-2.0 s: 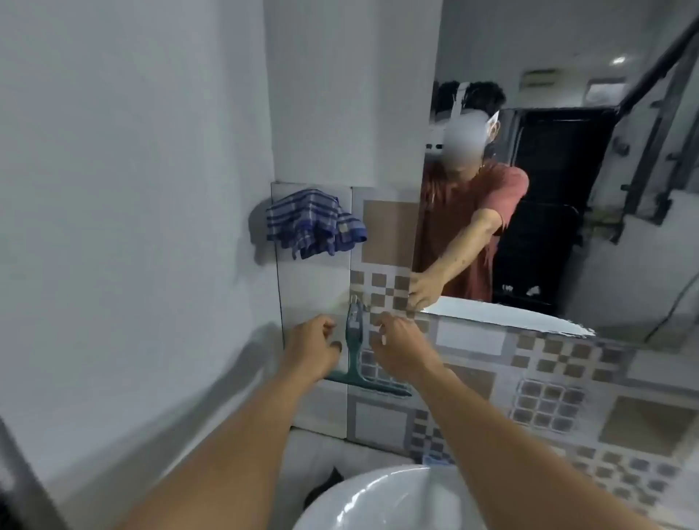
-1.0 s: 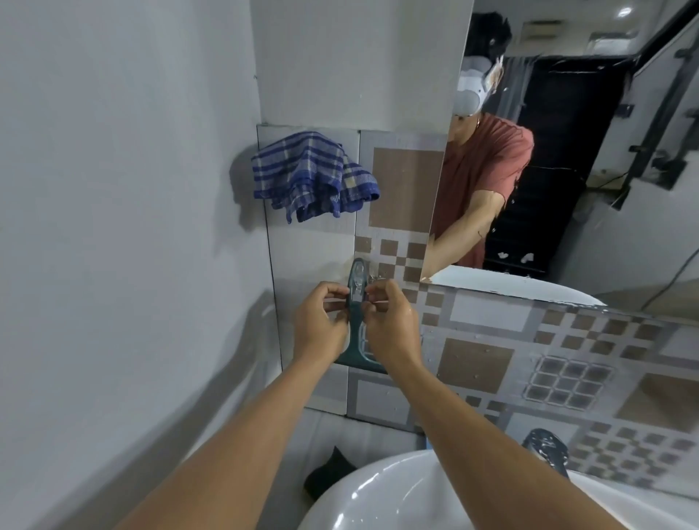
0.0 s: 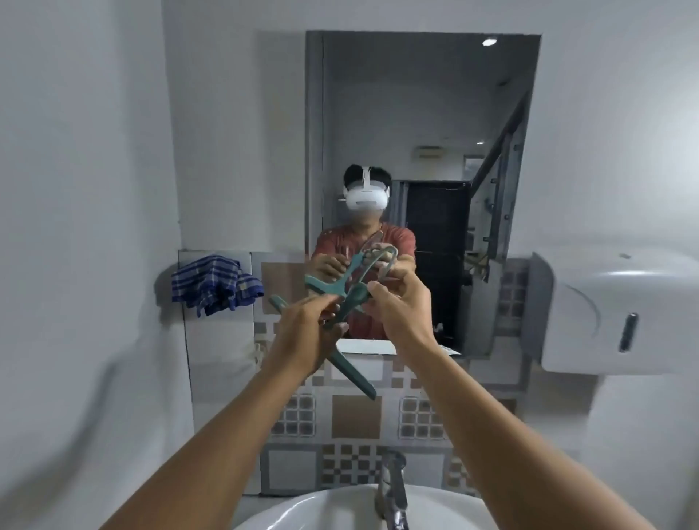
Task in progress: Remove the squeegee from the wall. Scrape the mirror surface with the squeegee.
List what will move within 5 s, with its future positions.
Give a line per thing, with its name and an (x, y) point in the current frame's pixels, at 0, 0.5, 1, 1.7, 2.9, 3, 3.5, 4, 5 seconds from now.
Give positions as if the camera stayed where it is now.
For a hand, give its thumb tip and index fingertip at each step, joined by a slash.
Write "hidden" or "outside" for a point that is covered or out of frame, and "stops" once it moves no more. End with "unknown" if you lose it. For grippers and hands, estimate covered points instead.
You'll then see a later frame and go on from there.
teal squeegee: (339, 317) (395, 288) (389, 242) (366, 142) (383, 103) (395, 103) (424, 105) (457, 97) (491, 98)
left hand: (344, 320)/(343, 296) (419, 283)/(406, 288) (389, 243)/(393, 242) (366, 265)/(366, 247) (369, 248)/(359, 207) (369, 249)/(359, 207) (366, 252)/(357, 209) stops
right hand: (372, 285)/(375, 278) (437, 262)/(447, 255) (420, 247)/(443, 202) (388, 152)/(391, 136) (410, 108)/(398, 86) (420, 111)/(410, 88) (450, 118)/(445, 95) (489, 111)/(484, 91) (517, 116)/(514, 99)

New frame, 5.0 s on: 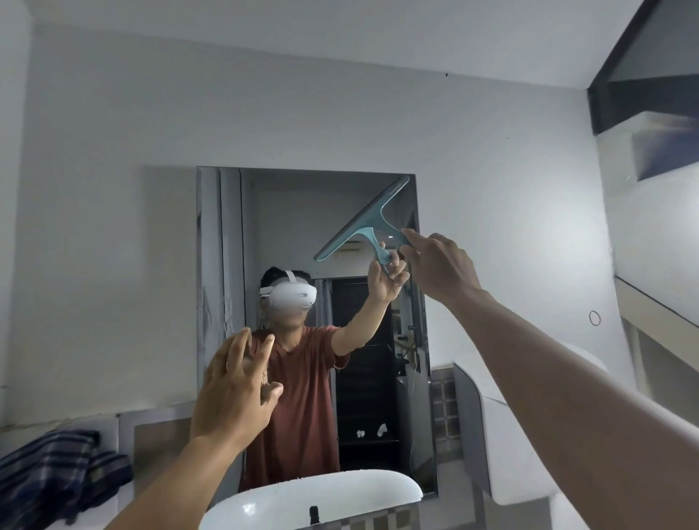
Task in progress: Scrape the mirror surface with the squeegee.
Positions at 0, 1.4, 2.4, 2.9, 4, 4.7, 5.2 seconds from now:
teal squeegee: (383, 226) (374, 294) (287, 317) (257, 321) (326, 326) (381, 321) (392, 344)
left hand: (278, 394)/(266, 339) (252, 451)/(250, 384) (245, 439)/(242, 396) (245, 443)/(239, 390) (243, 463)/(239, 400) (254, 336)/(252, 295) (255, 342)/(255, 299)
right hand: (409, 241)/(404, 226) (363, 330)/(371, 297) (250, 351)/(287, 326) (239, 366)/(265, 325) (362, 345)/(341, 318) (416, 346)/(397, 313) (415, 384)/(405, 346)

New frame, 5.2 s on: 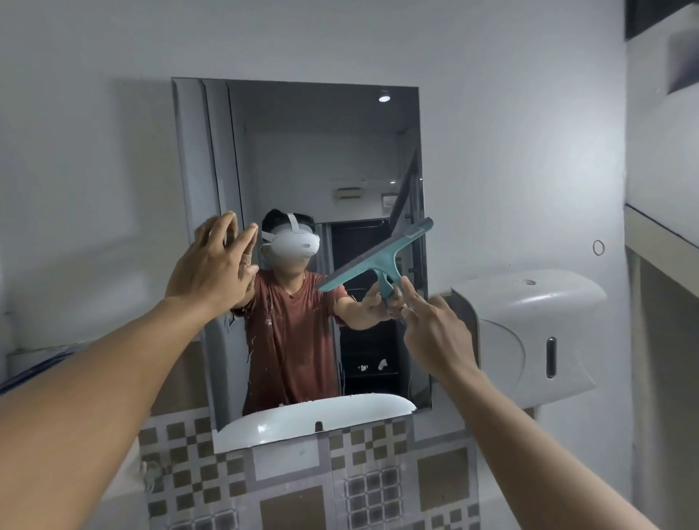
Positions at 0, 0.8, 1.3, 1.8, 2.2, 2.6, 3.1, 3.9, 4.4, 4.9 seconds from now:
teal squeegee: (390, 270) (361, 313) (277, 339) (277, 355) (305, 350) (342, 333) (377, 323) (399, 362) (393, 388) (375, 410)
left hand: (251, 270)/(248, 227) (235, 263)/(239, 219) (230, 256)/(234, 213) (232, 258)/(235, 214) (236, 287)/(231, 244) (250, 323)/(244, 268) (247, 327)/(244, 272) (251, 333)/(251, 280) (244, 335)/(247, 283) (243, 331)/(245, 282)
right hand: (412, 308)/(404, 272) (337, 350)/(363, 313) (243, 382)/(278, 339) (287, 405)/(283, 357) (347, 391)/(318, 356) (392, 354)/(357, 329) (423, 353)/(390, 321) (412, 405)/(408, 365) (391, 442)/(400, 390) (351, 452)/(376, 409)

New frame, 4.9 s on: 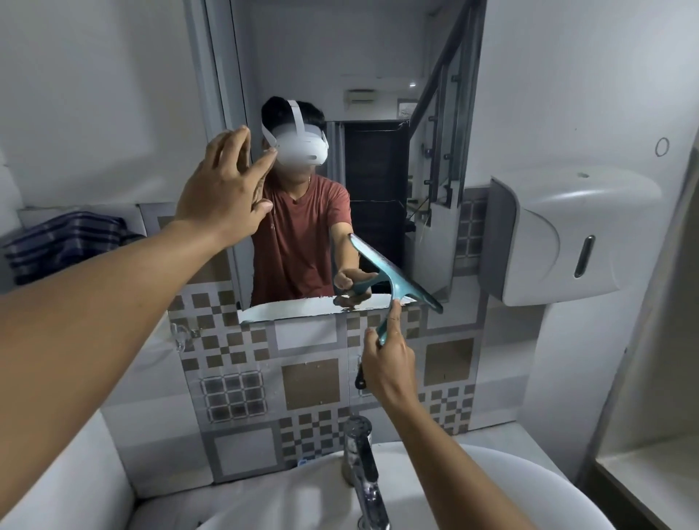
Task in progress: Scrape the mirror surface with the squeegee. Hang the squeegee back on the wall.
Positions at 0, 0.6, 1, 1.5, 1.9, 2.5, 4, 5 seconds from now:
teal squeegee: (398, 293) (330, 311) (292, 320) (295, 331) (299, 338) (308, 367) (277, 417) (153, 397)
left hand: (265, 205)/(265, 148) (266, 202)/(264, 145) (265, 201)/(264, 146) (267, 203)/(266, 151) (273, 230)/(272, 179) (274, 239)/(274, 192) (284, 371)/(286, 352) (162, 360)/(164, 312)
right hand: (372, 328)/(398, 292) (294, 343)/(328, 314) (258, 361)/(293, 321) (286, 381)/(303, 337) (305, 402)/(313, 344) (315, 405)/(314, 368) (293, 320)/(303, 306) (185, 346)/(171, 310)

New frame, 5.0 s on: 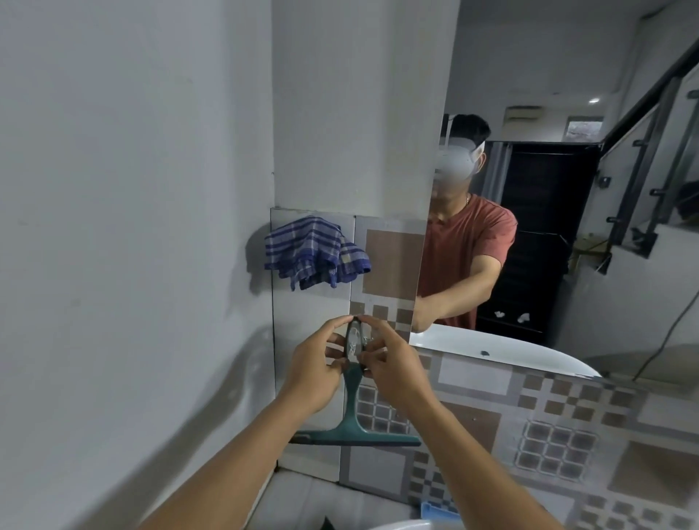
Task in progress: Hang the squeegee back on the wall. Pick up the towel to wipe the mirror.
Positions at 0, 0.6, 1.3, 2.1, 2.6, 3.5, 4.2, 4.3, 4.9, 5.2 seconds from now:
teal squeegee: (351, 402) (350, 392) (355, 388) (355, 388) (355, 388) (355, 388) hidden hidden hidden hidden
blue plaid towel: (315, 252) (315, 252) (315, 252) (327, 245) (386, 263) (634, 155) (688, 9) outside outside outside
left hand: (344, 362)/(355, 318) (344, 377)/(351, 336) (312, 257)/(311, 240) (300, 216)/(310, 200) (369, 226)/(381, 222) (685, 70)/(685, 72) (513, 122)/(494, 76) (507, 153)/(493, 85) (506, 167)/(502, 107) (505, 168)/(503, 102)
right hand: (364, 354)/(359, 316) (360, 375)/(357, 332) (346, 236)/(350, 217) (335, 246)/(346, 231) (402, 250)/(402, 210) (665, 135)/(694, 103) (690, 28)/outside outside outside outside

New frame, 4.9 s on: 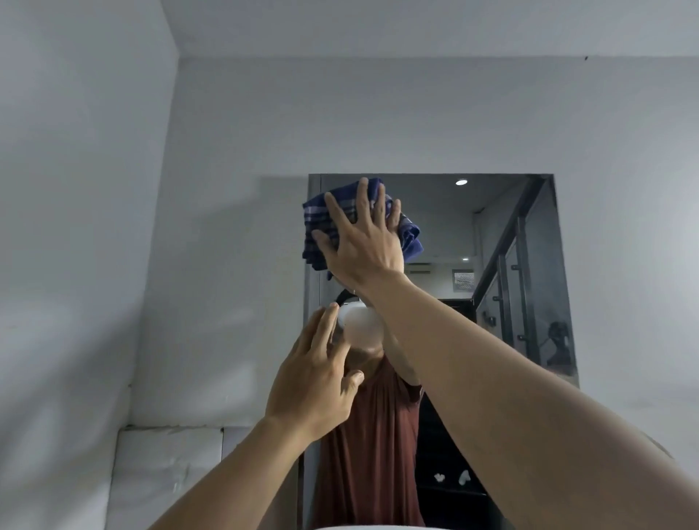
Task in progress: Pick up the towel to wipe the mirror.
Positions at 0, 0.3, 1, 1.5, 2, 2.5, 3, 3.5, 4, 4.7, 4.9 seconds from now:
blue plaid towel: (358, 224) (366, 205) (491, 206) (534, 245) (464, 262) (362, 257) (381, 313) (470, 309) (538, 322) (518, 387) (479, 374)
left hand: (361, 370)/(349, 319) (361, 372)/(348, 317) (359, 377)/(349, 317) (357, 377)/(348, 318) (364, 422)/(353, 356) (351, 433)/(345, 374) (352, 443)/(341, 370) (352, 435)/(338, 377) (357, 443)/(338, 376) (369, 498)/(344, 430) (362, 507)/(347, 443)
right hand: (322, 228)/(334, 192) (334, 206)/(340, 173) (461, 193)/(474, 164) (504, 228)/(525, 198) (432, 252)/(452, 223) (330, 258)/(333, 225) (361, 331)/(341, 299) (443, 310)/(439, 275) (511, 310)/(525, 278) (491, 378)/(499, 343) (449, 372)/(458, 332)

